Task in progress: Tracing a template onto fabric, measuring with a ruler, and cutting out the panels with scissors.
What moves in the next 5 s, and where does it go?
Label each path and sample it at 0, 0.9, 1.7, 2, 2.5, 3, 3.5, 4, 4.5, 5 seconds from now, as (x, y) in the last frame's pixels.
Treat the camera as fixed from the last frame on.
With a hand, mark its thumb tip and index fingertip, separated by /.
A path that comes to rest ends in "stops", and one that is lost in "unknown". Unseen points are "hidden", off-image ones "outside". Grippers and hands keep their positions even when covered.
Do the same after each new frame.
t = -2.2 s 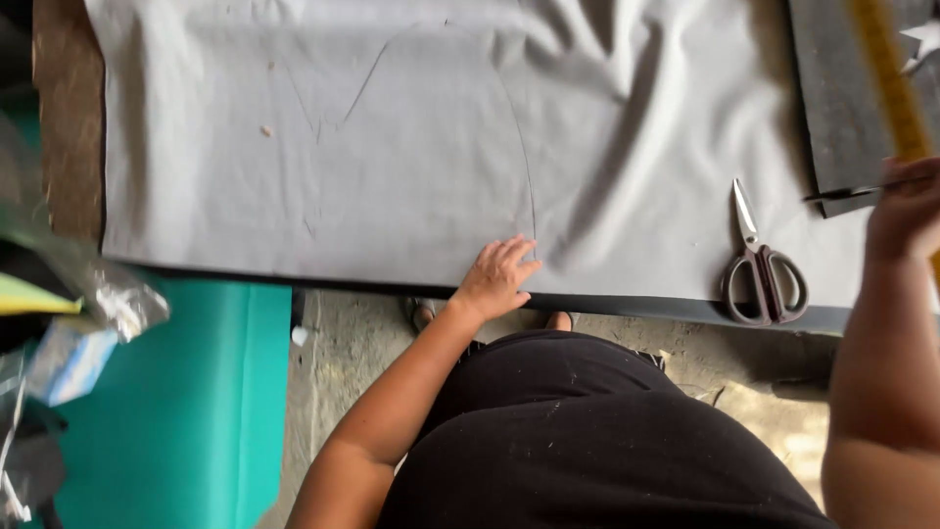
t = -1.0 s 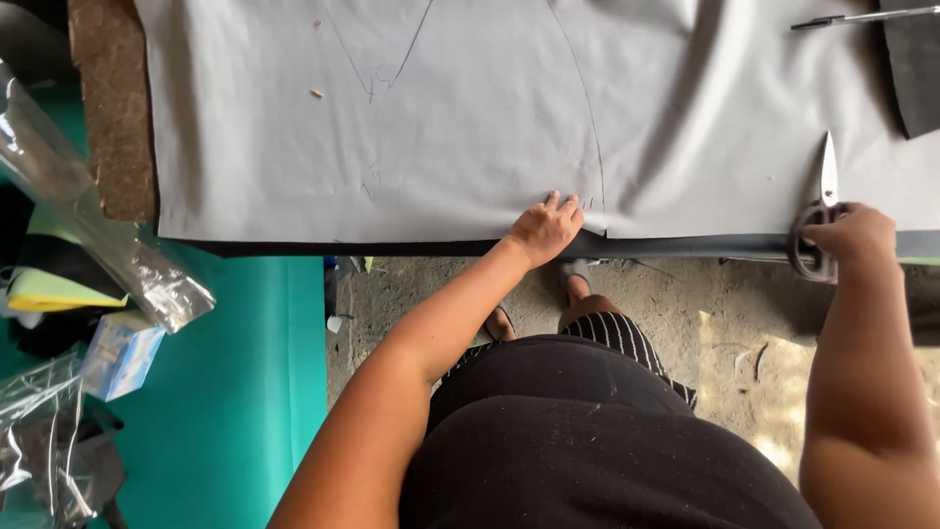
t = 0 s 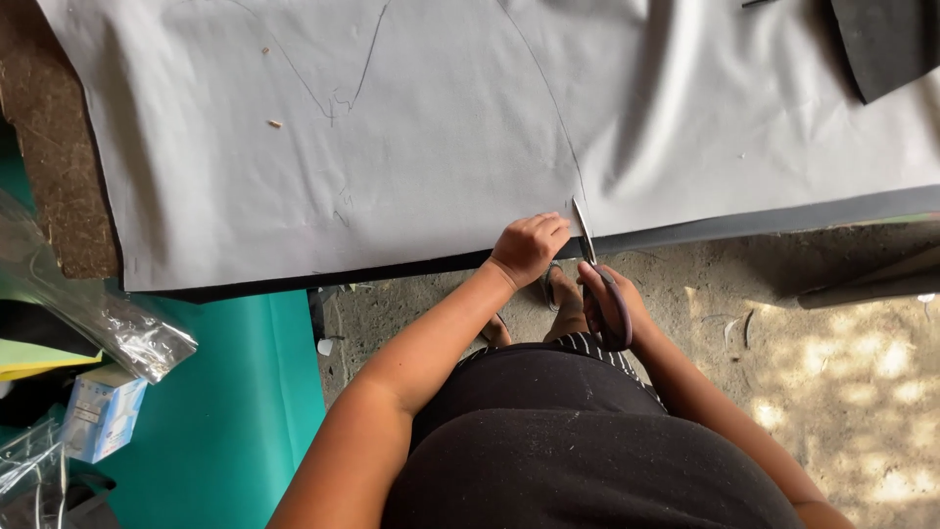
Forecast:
dark-handled scissors: (598, 279) (587, 191) (564, 112) (559, 88) (543, 60) (532, 25) (519, 0) outside outside outside
large grey fabric sheet: (514, 125) (487, 108) (463, 74) (453, 66) (457, 38) outside outside outside outside (415, 17)
left hand: (562, 229)/(561, 238) (559, 227)/(557, 237) (544, 242)/(540, 241) (532, 249)/(533, 245) (524, 254)/(526, 247) (528, 246)/(527, 244) (536, 257)/(531, 261) (544, 252)/(537, 260) (537, 257)/(535, 260) (547, 157)/(515, 106)
right hand: (582, 263)/(579, 286) (571, 178)/(579, 205) (529, 98)/(548, 134) (530, 71)/(550, 106) (517, 45)/(537, 81) (501, 17)/(526, 48) (491, 4)/(519, 28) outside/(504, 3) outside outside

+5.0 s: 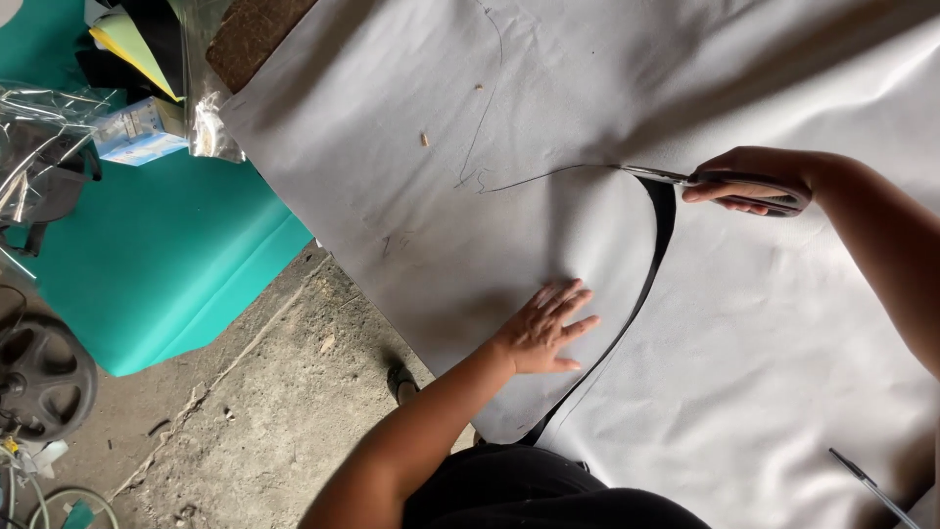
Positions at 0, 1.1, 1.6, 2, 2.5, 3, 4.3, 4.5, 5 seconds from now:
dark-handled scissors: (712, 184) (648, 149) (611, 158) (578, 175) (551, 189) (544, 216) (435, 236) (436, 222) (454, 194)
large grey fabric sheet: (639, 206) (639, 206) (639, 206) (639, 206) (639, 206) (639, 206) (549, 126) (514, 98) (510, 91)
left hand: (579, 368)/(600, 314) (581, 375)/(602, 326) (581, 377)/(600, 326) (583, 377)/(602, 327) (581, 372)/(605, 329) (588, 374)/(611, 330) (383, 270)/(383, 261) (351, 263)/(359, 255) (348, 267)/(367, 271)
right hand: (684, 201)/(731, 203) (629, 153)/(637, 182) (606, 180)/(600, 190) (567, 203)/(588, 194) (539, 219)/(563, 205) (522, 231)/(541, 233) (436, 211)/(418, 243) (437, 194)/(427, 224) (448, 162)/(447, 197)

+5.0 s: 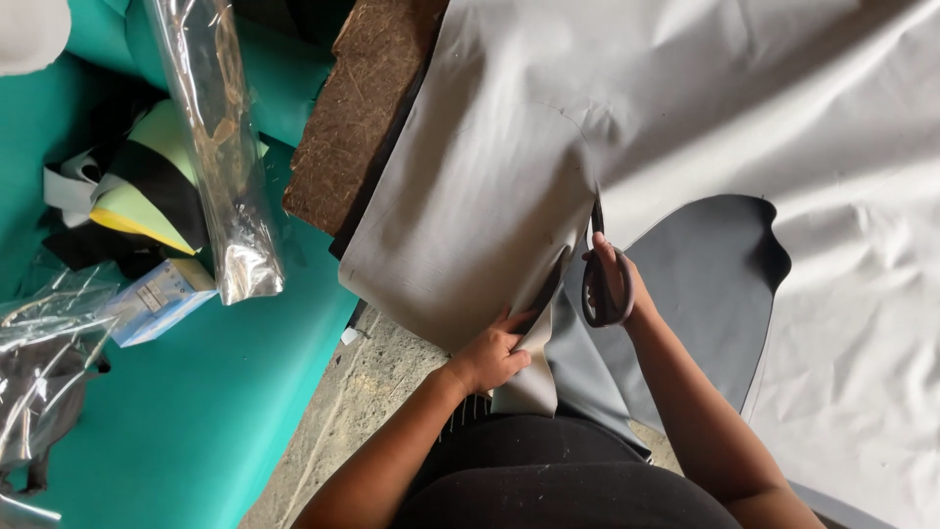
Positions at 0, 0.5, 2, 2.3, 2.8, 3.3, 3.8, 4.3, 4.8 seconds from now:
dark-handled scissors: (602, 257) (608, 221) (621, 132) (614, 113) (575, 90) (617, 103) (589, 115) (606, 123) (586, 118)
large grey fabric sheet: (698, 162) (697, 165) (648, 109) (648, 109) (648, 109) (648, 109) (678, 87) stops
left hand: (527, 360)/(534, 355) (535, 378)/(527, 370) (586, 239)/(581, 242) (583, 236)/(581, 247) (590, 234)/(584, 244) (606, 223)/(583, 212) (530, 147)/(530, 127) (535, 145)/(536, 119) (543, 139)/(536, 116)
right hand: (598, 232)/(582, 260) (603, 193)/(590, 227) (602, 142)/(618, 150) (598, 125)/(621, 128) (574, 108)/(572, 120) (621, 124)/(605, 121) (575, 132)/(586, 99) (588, 138)/(610, 123) (566, 137)/(583, 118)

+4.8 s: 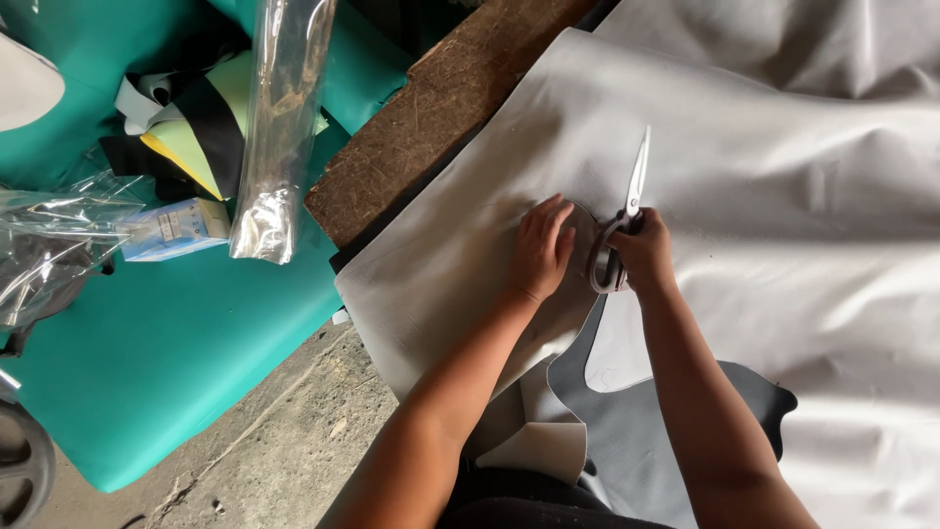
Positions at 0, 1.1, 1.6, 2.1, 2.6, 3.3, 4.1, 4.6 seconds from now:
dark-handled scissors: (626, 220) (631, 239) (631, 253) (669, 239) (671, 236) (619, 233) (605, 205) (567, 211)
large grey fabric sheet: (727, 242) (711, 223) (706, 209) (695, 210) (695, 204) (635, 209) stops
left hand: (571, 227)/(572, 203) (560, 227)/(559, 228) (562, 233)/(565, 236) (561, 259)/(562, 251) (596, 397)/(588, 313) (564, 367)/(556, 378) (568, 365)/(564, 375) (567, 364)/(566, 376)
right hand: (598, 232)/(623, 218) (625, 253)/(622, 215) (624, 289)/(632, 249) (653, 258)/(645, 251) (647, 246)/(675, 260) (602, 245)/(616, 256) (608, 234)/(590, 230) (570, 227)/(566, 235)

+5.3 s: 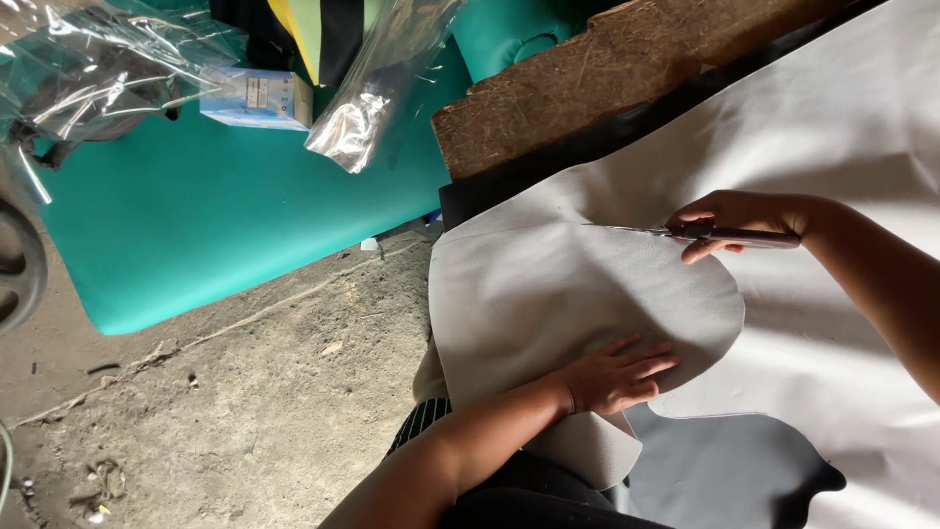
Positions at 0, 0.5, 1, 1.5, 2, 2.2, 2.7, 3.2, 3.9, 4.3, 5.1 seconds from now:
dark-handled scissors: (699, 232) (662, 226) (631, 228) (607, 231) (554, 242) (518, 262) (671, 240) (665, 407) outside outside outside
curved grey and black fabric panel: hidden hidden hidden hidden hidden (562, 344) (491, 317) outside (661, 304) (696, 302) (656, 357)
left hand: (649, 381)/(644, 390) (658, 391)/(657, 392) (665, 394)/(673, 390) (669, 398)/(682, 389) (663, 395)/(658, 394) (655, 404)/(648, 397) (523, 294)/(523, 297) (880, 123)/(871, 129) (589, 421)/(628, 441) (660, 397)/(677, 400) (623, 510)/(636, 510)
right hand: (687, 265)/(676, 251) (656, 260)/(651, 244) (623, 260)/(632, 246) (595, 263)/(604, 249) (538, 277)/(557, 256) (497, 291)/(518, 270) (613, 265)/(650, 239) (803, 378)/(801, 377) outside outside outside

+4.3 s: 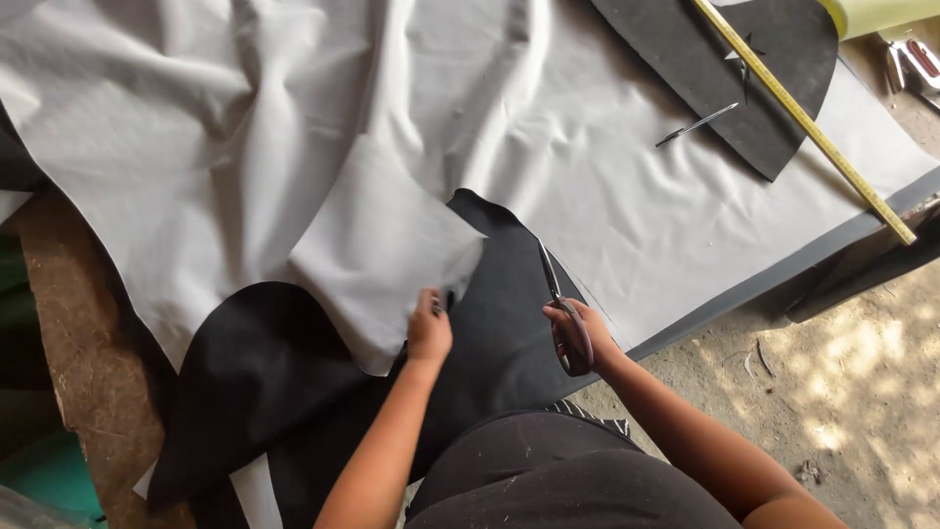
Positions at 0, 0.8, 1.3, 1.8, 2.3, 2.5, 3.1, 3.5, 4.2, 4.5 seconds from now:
dark-handled scissors: (561, 312) (565, 322) (535, 304) (520, 284) (533, 297) (534, 307) (534, 301) (530, 284) (532, 260) (632, 232)
curved grey and black fabric panel: (345, 294) (376, 341) (378, 350) (370, 362) (373, 362) (373, 363) (374, 365) (376, 370) (369, 378) (448, 339)
left hand: (436, 309)/(439, 294) (513, 357)/(519, 339) (522, 392)/(526, 371) (510, 406)/(520, 386) (501, 408)/(513, 385) (506, 407)/(517, 385) (516, 414)/(528, 394) (515, 429)/(526, 409) (430, 412)/(432, 402) (543, 276)/(534, 266)
right hand: (542, 309)/(546, 314) (547, 325)/(552, 322) (506, 289)/(519, 313) (494, 269)/(510, 292) (505, 281)/(521, 303) (509, 294)/(523, 311) (505, 286)/(523, 308) (498, 267)/(518, 288) (509, 247)/(519, 265) (611, 221)/(618, 243)

